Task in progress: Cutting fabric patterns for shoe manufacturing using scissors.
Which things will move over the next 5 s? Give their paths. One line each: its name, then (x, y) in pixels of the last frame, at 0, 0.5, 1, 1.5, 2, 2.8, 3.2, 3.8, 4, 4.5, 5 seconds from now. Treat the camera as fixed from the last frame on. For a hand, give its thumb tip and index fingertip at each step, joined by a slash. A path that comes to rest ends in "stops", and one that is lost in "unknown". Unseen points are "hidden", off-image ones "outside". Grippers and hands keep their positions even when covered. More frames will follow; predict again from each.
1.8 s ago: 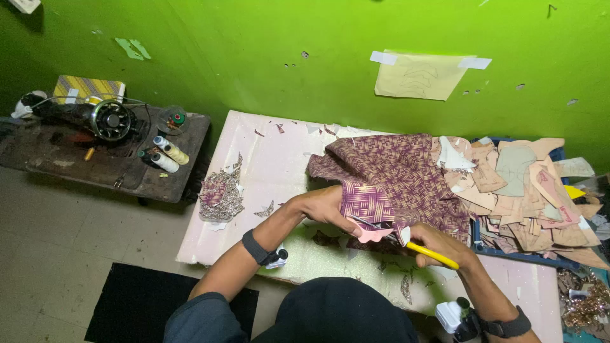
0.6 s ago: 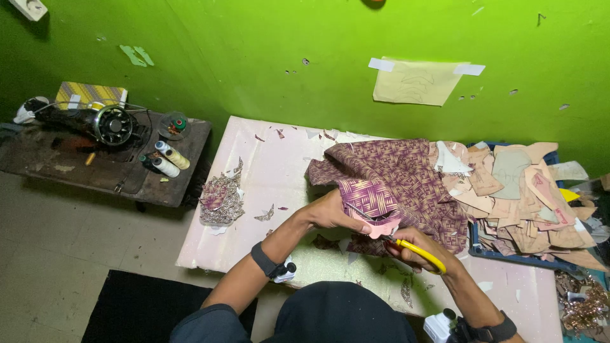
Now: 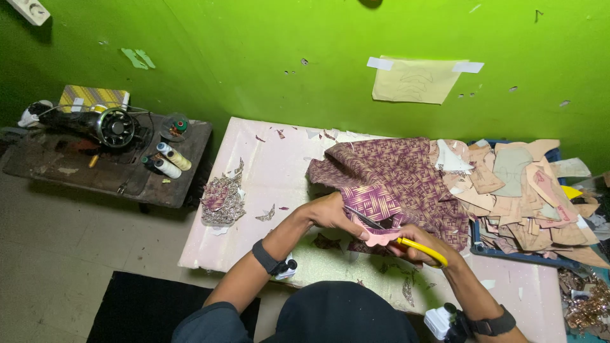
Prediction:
scissors with red and yellow handles: (396, 239) (395, 240) (417, 243) (493, 227) (533, 213) (571, 208) (553, 209) (560, 210) (568, 209) (557, 208) (558, 209)
pink pattern template: (377, 237) (372, 250) (379, 259) (392, 258) (499, 236) (522, 234) (516, 233) (512, 226) (509, 218) (510, 216) (504, 211)
large purple patterned fabric: (400, 184) (399, 185) (397, 187) (400, 199) stops
small purple fabric cutout: hidden hidden hidden (383, 241) (485, 230) (515, 226) (509, 225) (506, 215) (509, 213) (516, 209) (519, 210)
left hand: (362, 238)/(372, 217) (357, 247)/(368, 232) (366, 259)/(348, 248) (379, 259)/(396, 233) (508, 243)/(498, 186) (527, 221)/(523, 213) (522, 238)/(508, 229) (513, 226)/(503, 221) (512, 217)/(504, 211) (520, 222)/(509, 210) (517, 218)/(503, 207)
right hand: (415, 256)/(402, 255) (416, 250)/(401, 259) (444, 256)/(425, 262) (505, 254)/(481, 251) (502, 247)/(505, 225) (524, 222)/(541, 213) (516, 225)/(534, 218) (524, 223)/(540, 221) (529, 224)/(542, 224) (520, 218)/(536, 218) (517, 221)/(537, 217)

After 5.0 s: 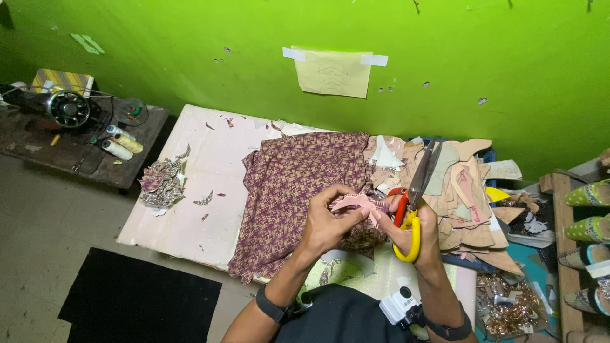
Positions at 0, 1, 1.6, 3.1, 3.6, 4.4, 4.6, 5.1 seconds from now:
scissors with red and yellow handles: (412, 204) (380, 243) (378, 239) (386, 244) (384, 243) (385, 241) (395, 234) (407, 219)
pink pattern template: (361, 203) (335, 189) (340, 194) (338, 194) (340, 196) (346, 197) (349, 203) (359, 219)
small purple fabric cutout: (375, 203) (353, 185) (355, 189) (357, 193) (357, 196) (345, 204) (347, 209) hidden
left hand: (365, 210)/(359, 199) (348, 192)/(333, 187) (353, 199)/(337, 193) (351, 202)/(339, 191) (352, 208)/(341, 194) (357, 209)/(348, 196) (360, 217)/(350, 204) (364, 230)/(357, 216)
right hand: (376, 214)/(393, 211) (379, 268)/(373, 251) (382, 266)/(369, 251) (388, 273)/(390, 259) (385, 270)/(389, 258) (380, 262)/(382, 262) (381, 254)/(386, 247) (376, 228)/(387, 224)

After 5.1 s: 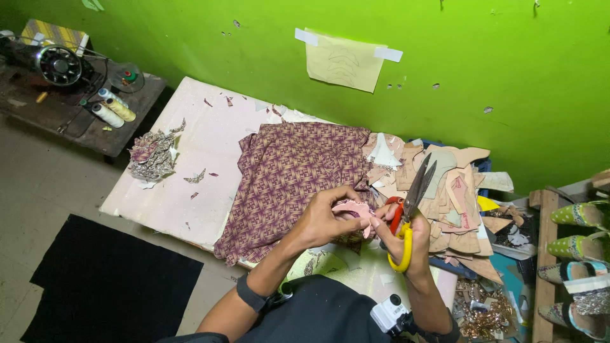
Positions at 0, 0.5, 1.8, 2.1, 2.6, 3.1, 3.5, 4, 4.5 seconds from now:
scissors with red and yellow handles: (407, 215) (391, 236) (379, 245) (380, 245) (382, 245) (382, 245) (381, 241) (382, 237) (402, 224)
pink pattern template: (359, 211) (350, 196) (351, 197) (351, 197) (351, 199) (352, 201) (355, 202) (355, 200) (357, 226)
left hand: (364, 222)/(358, 207) (355, 205)/(352, 195) (356, 206)/(355, 197) (356, 207)/(355, 198) (356, 210)/(353, 200) (357, 211)/(355, 202) (361, 213)/(360, 203) (360, 210)/(360, 201) (360, 238)/(360, 226)
right hand: (375, 221)/(387, 218) (379, 250)/(384, 247) (380, 262)/(374, 258) (385, 261)/(373, 259) (385, 265)/(384, 262) (385, 266)/(381, 261) (383, 264)/(379, 257) (378, 256)/(375, 255) (369, 231)/(381, 226)

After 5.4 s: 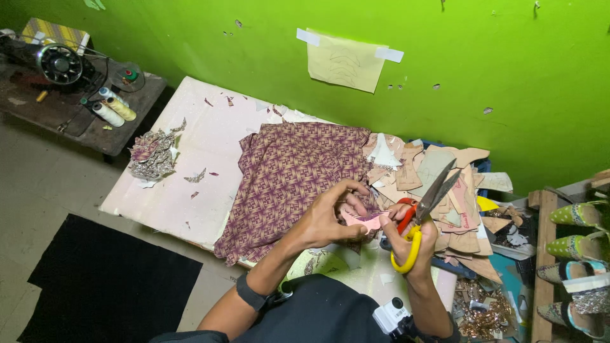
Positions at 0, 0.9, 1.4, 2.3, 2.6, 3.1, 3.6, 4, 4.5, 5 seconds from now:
scissors with red and yellow handles: (418, 215) (408, 220) (398, 230) (378, 242) (378, 242) (378, 242) (377, 241) stops
pink pattern template: (366, 222) (364, 198) (351, 189) (356, 191) (356, 191) (356, 190) (358, 195) (361, 196) (362, 204) (367, 204)
small purple fabric cutout: (364, 215) (372, 203) (360, 192) (364, 195) (364, 194) hidden hidden hidden hidden hidden
left hand: (360, 230)/(366, 192) (363, 212)/(359, 201) (356, 204)/(348, 188) (357, 206)/(351, 194) (358, 206)/(350, 193) (358, 206)/(353, 193) (360, 213)/(356, 196) (361, 211)/(359, 199) (357, 197)/(354, 194) (363, 202)/(362, 199)
right hand: (384, 220)/(399, 217) (376, 221)/(388, 219) (378, 238)/(389, 238) (368, 251)/(373, 254) (368, 250)/(375, 253) (369, 251)/(373, 251) (369, 254)/(375, 250) (369, 250)/(376, 251) (365, 253)/(377, 249) (370, 251)/(372, 244)

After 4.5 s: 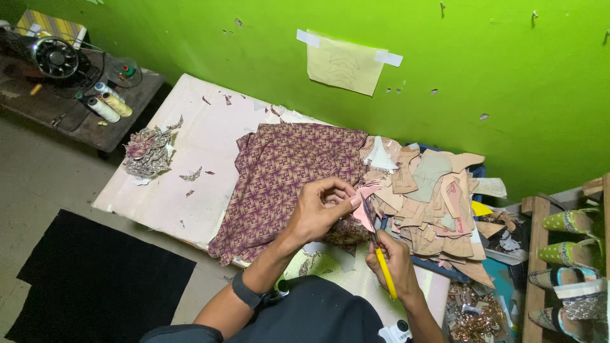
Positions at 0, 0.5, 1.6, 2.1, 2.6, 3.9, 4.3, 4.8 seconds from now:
scissors with red and yellow handles: (377, 244) (377, 241) (372, 229) (360, 233) (322, 267) stops
pink pattern template: (362, 207) (367, 207) (370, 202) (307, 183) (278, 208) (148, 234) (123, 215) (128, 167)
left hand: (357, 200)/(354, 197) (363, 205)/(362, 202) (363, 204)/(362, 196) (300, 186)/(297, 179) (278, 214)/(276, 203) (118, 236)/(119, 228) (114, 220)/(111, 215) (115, 170)/(115, 168)
right hand: (364, 256)/(375, 252) (369, 254)/(370, 247) (367, 242)/(360, 238) (364, 248)/(372, 239) (338, 283)/(340, 268) (188, 245)/(199, 229) (136, 214)/(136, 203) (132, 166)/(138, 154)

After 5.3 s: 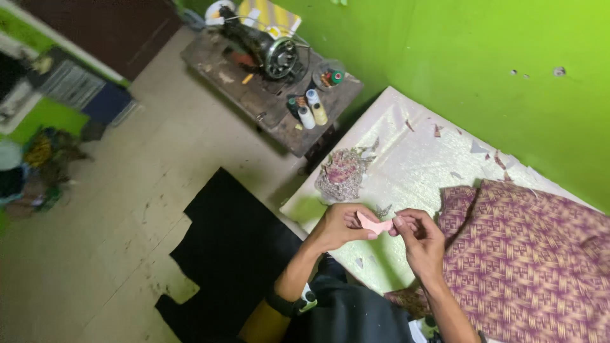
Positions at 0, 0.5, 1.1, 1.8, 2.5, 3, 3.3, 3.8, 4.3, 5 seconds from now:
pink pattern template: (375, 226) (338, 182) (344, 202) (349, 200) (366, 238) outside outside outside outside outside
small purple fabric cutout: hidden hidden (326, 170) (330, 169) (347, 180) stops
left hand: (374, 238)/(376, 223) (333, 191)/(333, 183) (325, 171)/(327, 173) (326, 166)/(321, 163) (359, 232)/(362, 227) outside outside outside (468, 340)/(462, 337) outside
right hand: (397, 221)/(398, 213) (358, 178)/(360, 174) (348, 175)/(347, 171) (351, 177)/(350, 179) (386, 244)/(389, 240) outside outside outside outside outside

